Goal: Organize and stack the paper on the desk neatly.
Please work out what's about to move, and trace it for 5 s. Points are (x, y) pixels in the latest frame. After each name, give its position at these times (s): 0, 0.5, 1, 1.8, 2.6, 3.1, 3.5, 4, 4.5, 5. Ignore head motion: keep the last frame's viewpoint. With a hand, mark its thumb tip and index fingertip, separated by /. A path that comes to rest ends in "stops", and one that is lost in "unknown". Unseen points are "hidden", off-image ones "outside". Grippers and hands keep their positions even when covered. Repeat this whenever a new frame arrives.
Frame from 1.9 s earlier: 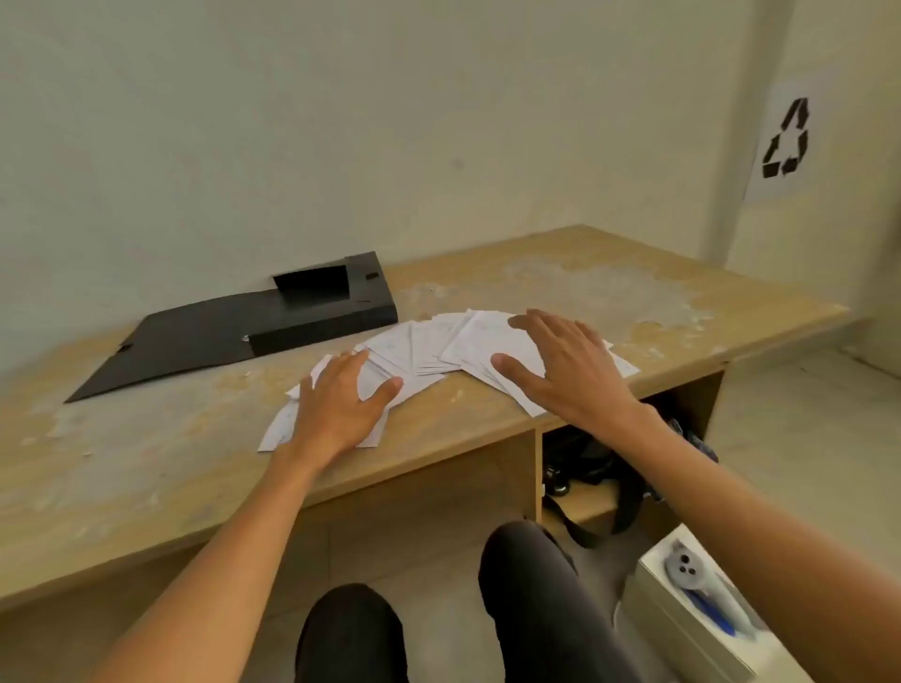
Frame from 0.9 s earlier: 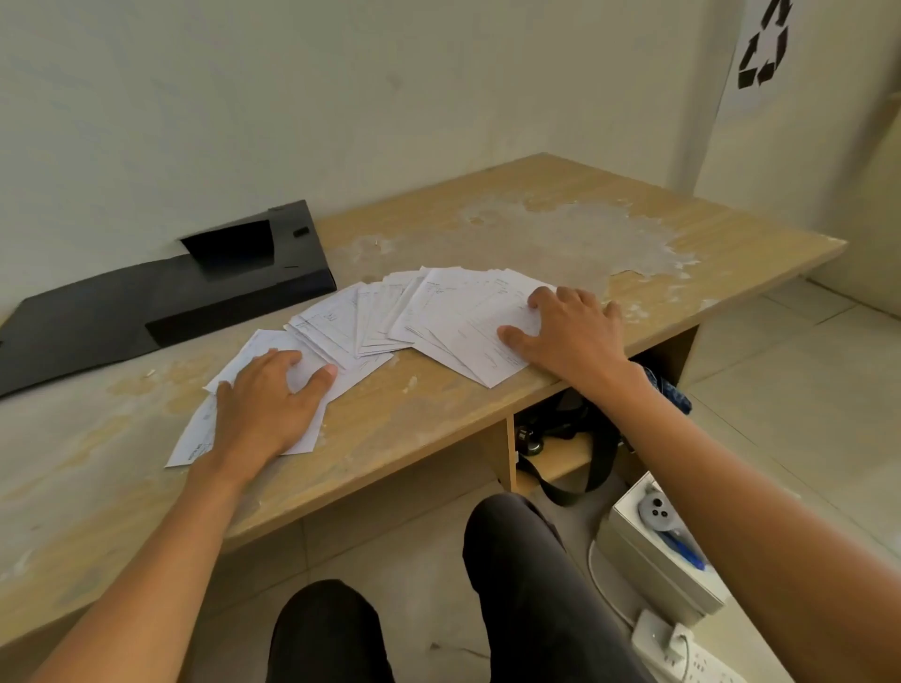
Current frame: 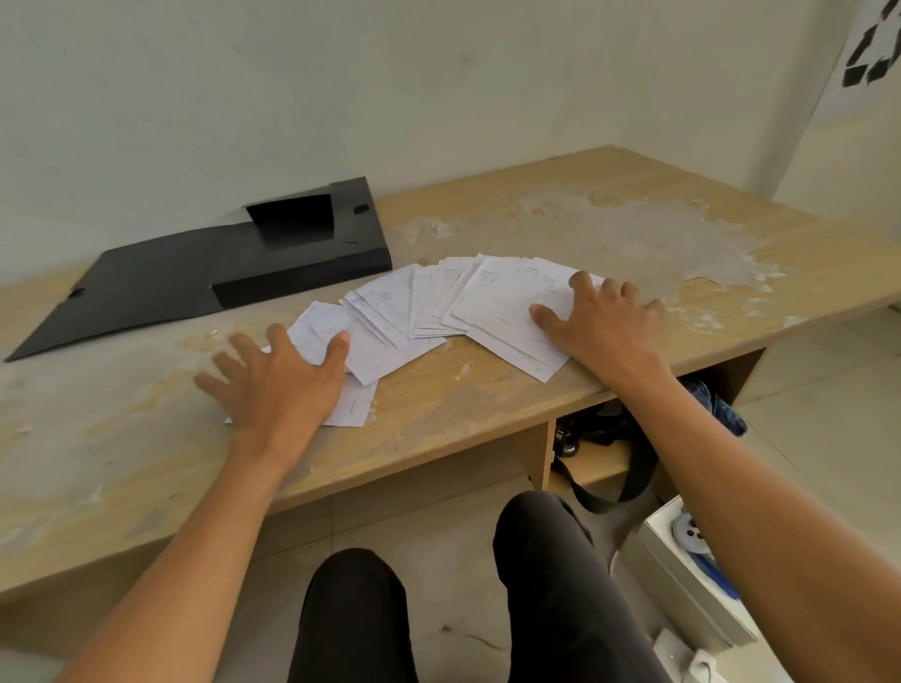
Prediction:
stack of white papers: (434, 303) (420, 304) (418, 305) (425, 307) (409, 309) (405, 311) (412, 314) (413, 307) (393, 263) (378, 229)
left hand: (340, 337)/(275, 328) (345, 355)/(262, 338) (230, 335)/(226, 327) (324, 328)/(303, 320) (345, 313)/(331, 296) (360, 305)/(351, 288) (379, 303)/(365, 285) (395, 307)/(382, 286) (388, 260)/(372, 226) (376, 229)/(359, 188)
right hand: (538, 307)/(583, 283) (523, 296)/(571, 279) (533, 298)/(582, 298) (517, 300)/(566, 287) (487, 291)/(503, 255) (464, 289)/(483, 253) (451, 289)/(478, 261) (448, 284)/(473, 237) (418, 229)/(436, 218) (407, 207)/(406, 192)

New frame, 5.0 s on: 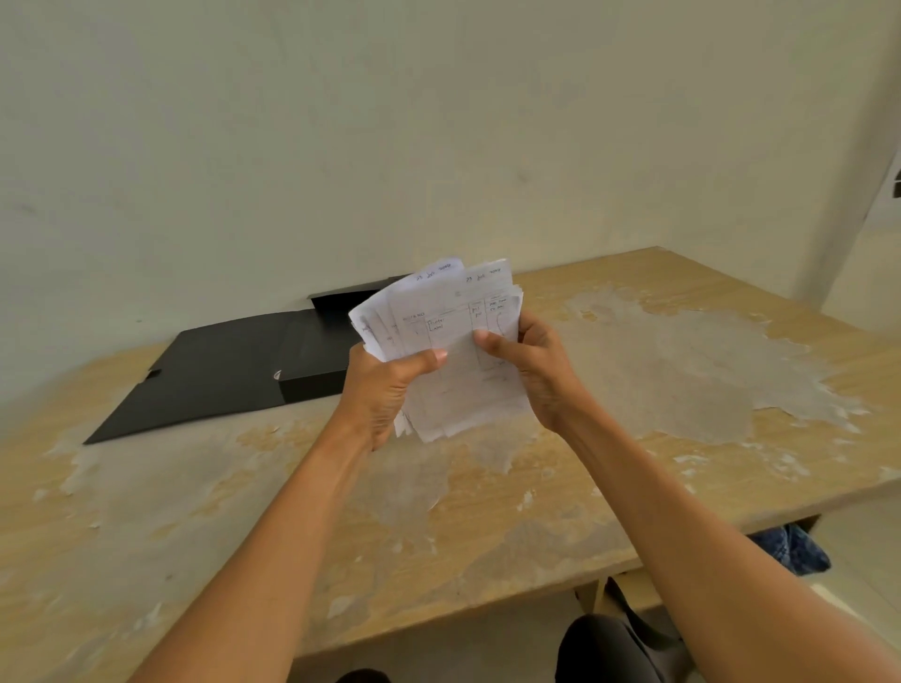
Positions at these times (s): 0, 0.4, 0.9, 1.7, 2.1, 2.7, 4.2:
stack of white papers: (445, 348) (445, 377) (444, 382) (445, 380) (451, 380) (453, 383) (436, 389)
left hand: (447, 356)/(434, 317) (455, 363)/(439, 328) (444, 359)/(428, 341) (436, 350)/(419, 331) (447, 361)/(436, 339) (403, 318)/(411, 337) (415, 389)/(415, 373)
right hand: (478, 336)/(475, 317) (462, 356)/(457, 333) (463, 370)/(461, 345) (454, 361)/(472, 320) (465, 377)/(454, 360) (460, 362)/(454, 350) (457, 371)/(461, 366)

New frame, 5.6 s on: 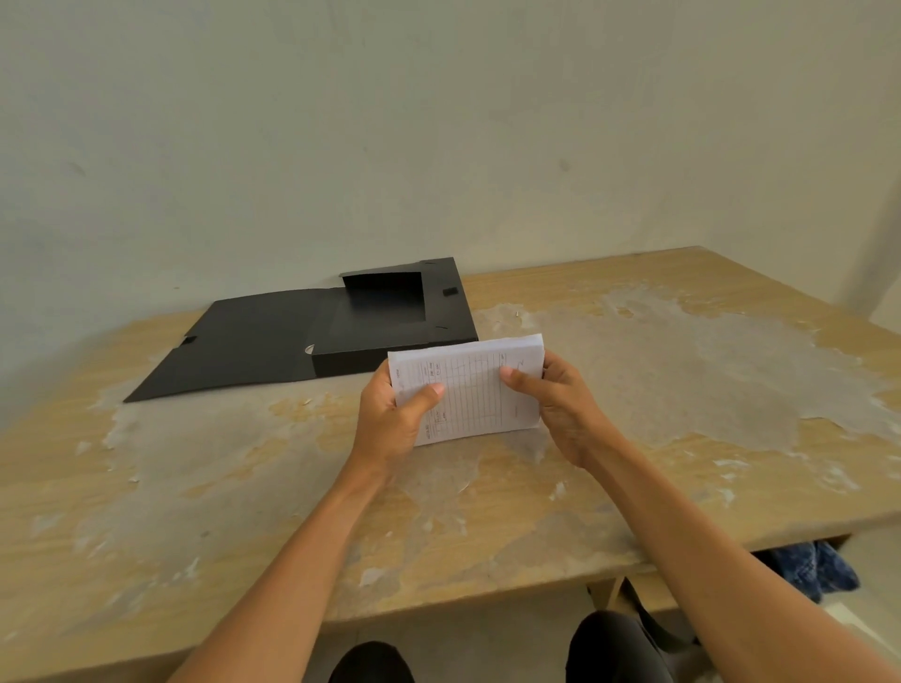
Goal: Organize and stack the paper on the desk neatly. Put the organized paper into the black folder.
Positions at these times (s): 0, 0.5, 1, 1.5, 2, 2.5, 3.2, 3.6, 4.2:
stack of white papers: (467, 389) (464, 393) (449, 359) (390, 346) (357, 301) (371, 301) (407, 311) (414, 312) (414, 309)
left hand: (440, 382)/(431, 360) (434, 393)/(423, 367) (425, 377)/(420, 369) (360, 331)/(361, 321) (335, 283)/(341, 281) (359, 286)/(359, 291) (409, 293)/(396, 300) (407, 301)/(402, 304) (395, 306)/(401, 309)
right hand: (502, 372)/(495, 357) (500, 381)/(492, 368) (488, 355)/(485, 340) (414, 374)/(414, 358) (412, 328)/(438, 298) (417, 347)/(440, 312) stops

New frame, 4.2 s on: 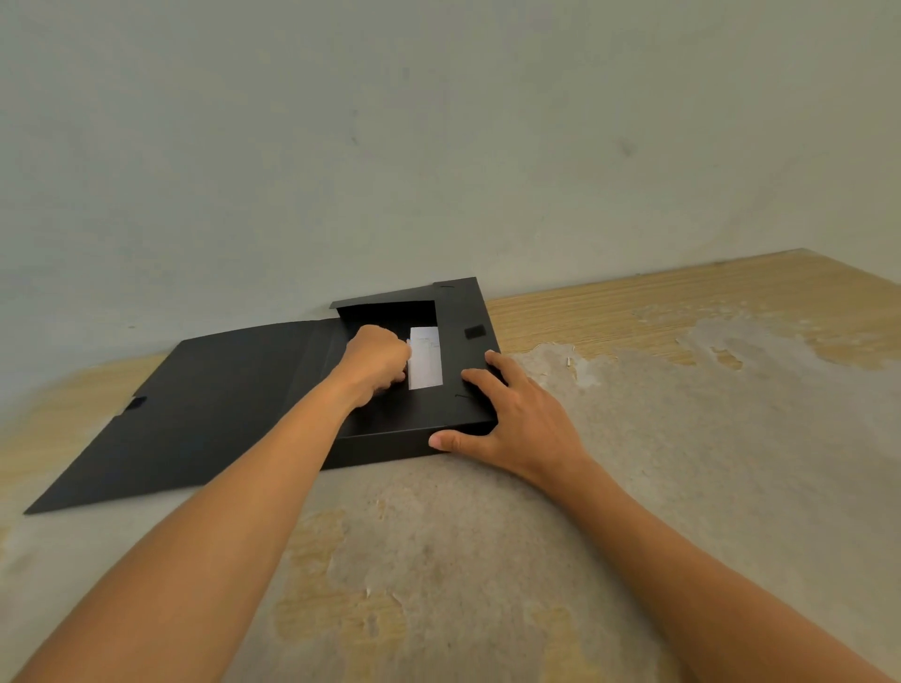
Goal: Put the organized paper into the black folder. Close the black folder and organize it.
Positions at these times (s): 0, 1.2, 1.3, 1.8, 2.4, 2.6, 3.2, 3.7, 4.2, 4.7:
black box folder: (373, 387) (373, 387) (373, 387) (360, 379) (341, 384) (344, 383) (388, 373) (400, 350) (402, 362) (400, 361)
left hand: (400, 354)/(407, 357) (142, 460)/(50, 487) (135, 457)/(44, 484) (82, 463)/(18, 463) (58, 348)/(28, 314) (109, 316)/(79, 258) (341, 323)/(343, 278) (428, 392)/(427, 357) (453, 410)/(443, 391) (482, 347)/(485, 318)
right hand: (432, 437)/(463, 366) (410, 446)/(440, 402) (413, 446)/(442, 404) (414, 444)/(443, 406) (429, 445)/(456, 413) (437, 433)/(476, 392) (473, 424)/(509, 379) (528, 418)/(536, 367) (500, 410)/(510, 379) (491, 413)/(501, 375)

